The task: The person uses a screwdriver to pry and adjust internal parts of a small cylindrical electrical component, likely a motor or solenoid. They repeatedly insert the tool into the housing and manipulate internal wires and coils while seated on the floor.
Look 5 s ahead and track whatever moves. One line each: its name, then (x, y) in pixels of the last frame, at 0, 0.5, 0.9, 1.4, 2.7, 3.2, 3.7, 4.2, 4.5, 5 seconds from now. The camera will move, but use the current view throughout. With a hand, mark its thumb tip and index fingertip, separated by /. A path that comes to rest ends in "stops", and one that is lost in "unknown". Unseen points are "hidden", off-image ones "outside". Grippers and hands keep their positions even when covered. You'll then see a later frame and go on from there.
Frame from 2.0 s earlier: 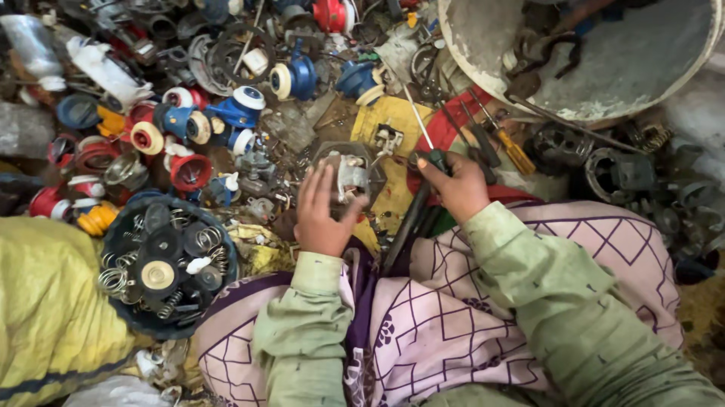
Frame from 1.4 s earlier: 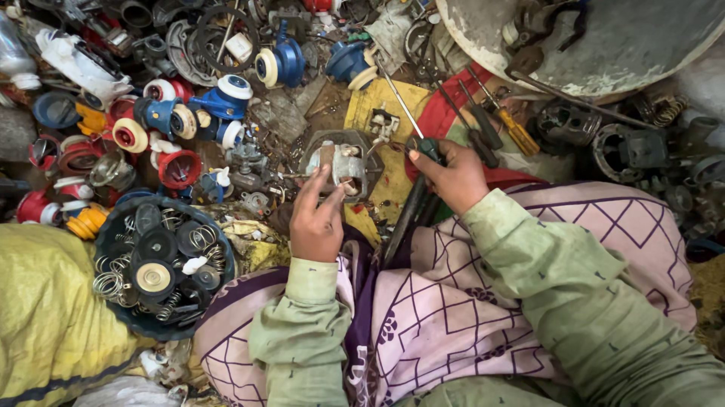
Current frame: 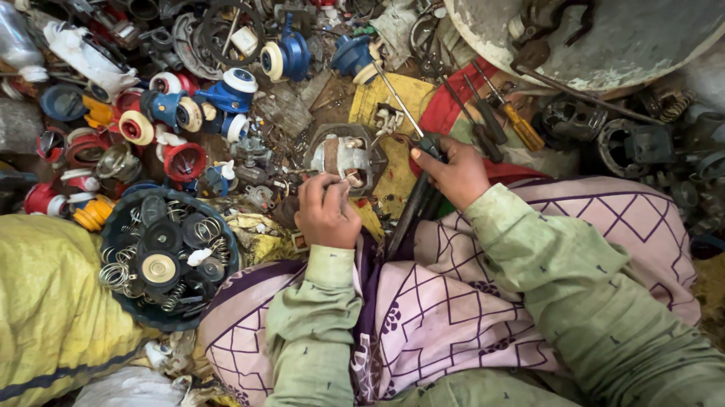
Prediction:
small metal electric motor: (341, 159) (341, 159) (341, 159) (341, 159) (333, 155) (337, 150) (346, 154) (339, 158) (323, 145) (326, 145)
long screwdriver with dark green handle: (419, 132) (414, 131) (415, 129) (429, 120) (428, 123) (427, 125) (427, 121) stops
left hand: (345, 191)/(346, 187) (345, 186)/(345, 181) (350, 182)/(343, 180) (152, 225)/(93, 255) (322, 184)/(322, 188) (333, 181)/(333, 174) (345, 186)/(335, 175) (338, 197)/(338, 192) (314, 177)/(280, 153) (360, 168)/(302, 121)
right hand: (414, 154)/(416, 156) (410, 154)/(413, 153) (410, 152)/(411, 149) (427, 144)/(430, 148) (424, 147)/(426, 148) (423, 146)/(423, 134) (424, 145)/(423, 135) (424, 148)/(425, 140) stops

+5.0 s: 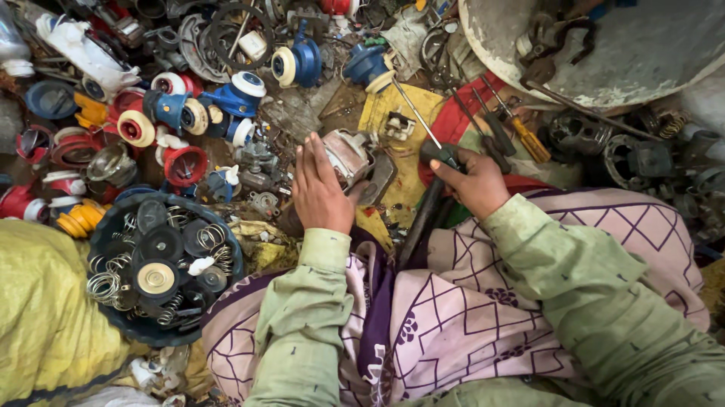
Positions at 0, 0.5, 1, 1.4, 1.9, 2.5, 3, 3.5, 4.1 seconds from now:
small metal electric motor: (346, 158) (351, 163) (359, 168) (357, 172) stops
long screwdriver with dark green handle: (435, 140) (438, 144) (437, 143) (436, 145) (431, 148) stops
left hand: (365, 184)/(312, 135) (367, 185)/(315, 142) (371, 211)/(332, 139) (361, 207)/(344, 144) (366, 207)/(330, 137) (300, 164)/(293, 159) (343, 189)/(326, 177) (342, 187)/(324, 175) (282, 164)/(248, 147)
right hand: (435, 166)/(434, 162) (435, 167)/(435, 166) (436, 167)/(435, 166) (437, 168)/(434, 163) (432, 172)/(432, 175) (430, 176)/(438, 186) (431, 177)/(439, 188) (428, 172)/(437, 184) (428, 171)/(437, 181)

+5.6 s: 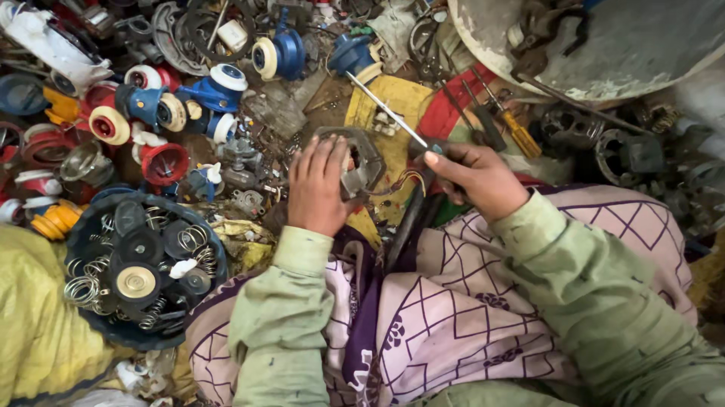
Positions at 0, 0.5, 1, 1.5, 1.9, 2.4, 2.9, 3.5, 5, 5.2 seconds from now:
small metal electric motor: (343, 165) (338, 175) (338, 178) (336, 179) (336, 177) stops
long screwdriver with dark green handle: (420, 140) (427, 191) (412, 196) (411, 194) (412, 195) (410, 198) (410, 204) (409, 207) (417, 203) (420, 197)
left hand: (361, 202)/(346, 137) (315, 145)/(316, 126) (316, 142)/(322, 147) (317, 142)/(324, 147) stops
right hand: (433, 159)/(430, 172) (449, 212)/(440, 180) (435, 221)/(423, 187) (436, 217)/(423, 188) (436, 217)/(423, 187) (434, 210)/(423, 191) (423, 218)/(419, 208) (426, 214)/(420, 224) (434, 210)/(425, 217) (432, 206)/(423, 204)

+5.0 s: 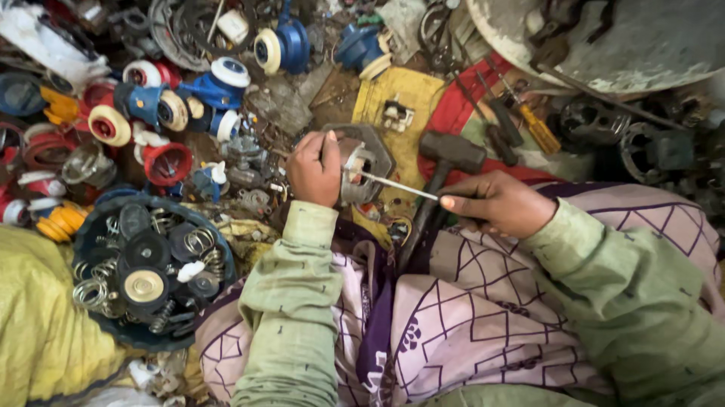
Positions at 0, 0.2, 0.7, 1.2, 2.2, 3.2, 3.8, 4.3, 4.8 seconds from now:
right hand: (448, 204)/(438, 211) (446, 199)/(436, 197) (447, 202)/(435, 202) (448, 202)/(436, 204) (449, 204)/(437, 202) (439, 206)/(431, 203) (430, 214)/(432, 197) (428, 217)/(430, 194) (434, 202)/(430, 217)

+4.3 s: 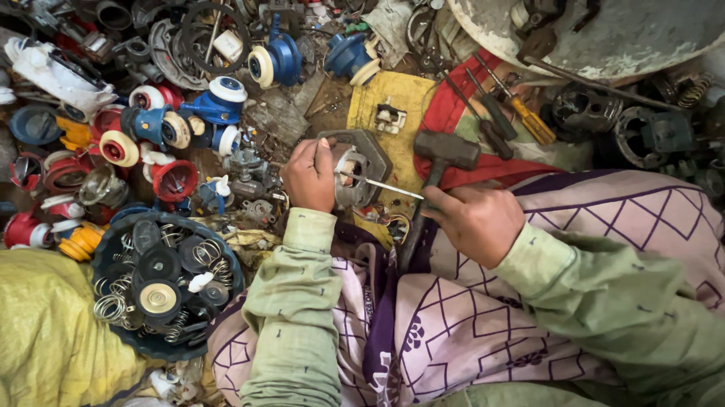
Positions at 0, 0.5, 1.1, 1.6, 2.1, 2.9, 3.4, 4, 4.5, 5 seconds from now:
long screwdriver with dark green handle: (418, 197) (424, 196) (424, 193) (422, 188) (417, 192) (422, 189) (424, 190) (430, 185) (429, 181) (420, 188)
left hand: (322, 141)/(330, 141) (325, 144)/(332, 142) (323, 146)/(330, 144) (322, 145)/(329, 142) (318, 144)/(325, 141) (322, 145)/(328, 141) (324, 143)/(328, 141) (320, 143)/(330, 142) (287, 146)/(320, 123) (291, 144)/(310, 117)
right hand: (428, 216)/(429, 193) (434, 201)/(433, 216) (449, 196)/(443, 215) (468, 177)/(448, 175) (440, 210)/(440, 186) (442, 209)/(447, 172) (448, 210)/(451, 176) (469, 169)/(447, 190) (477, 167)/(455, 166) (445, 207)/(442, 179)

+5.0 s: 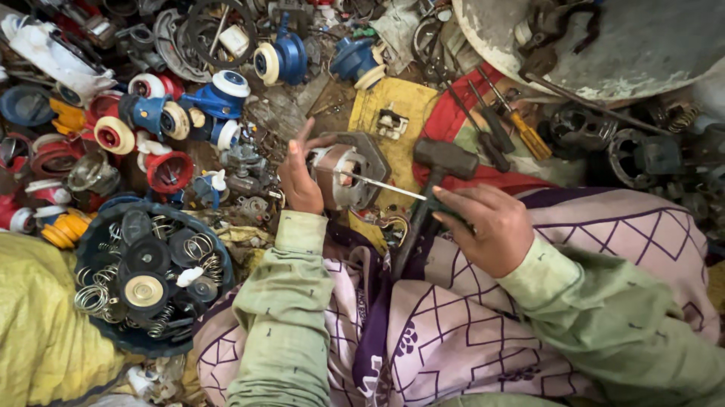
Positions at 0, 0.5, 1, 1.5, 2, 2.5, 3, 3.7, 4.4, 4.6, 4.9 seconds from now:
long screwdriver with dark green handle: (418, 197) (421, 192) (423, 193) (425, 191) (424, 195) (425, 194) (430, 195) (426, 196) (432, 193) stops
left hand: (291, 145)/(312, 120) (302, 143)/(317, 119) (305, 142)/(321, 124) (308, 142)/(321, 126) (307, 142)/(321, 128) (308, 142)/(320, 128) (309, 143)/(323, 132) (310, 143)/(324, 133) (310, 142)/(325, 134) (311, 141)/(328, 133) (324, 145)/(338, 136)
right hand: (442, 216)/(440, 189) (444, 211)/(437, 191) (446, 213)/(443, 184) (451, 214)/(445, 182) (444, 216)/(438, 183) (448, 210)/(444, 189) (451, 209)/(447, 200) (452, 213)/(441, 185) (455, 207)/(457, 164) (458, 192)/(441, 198) (454, 212)/(455, 180)

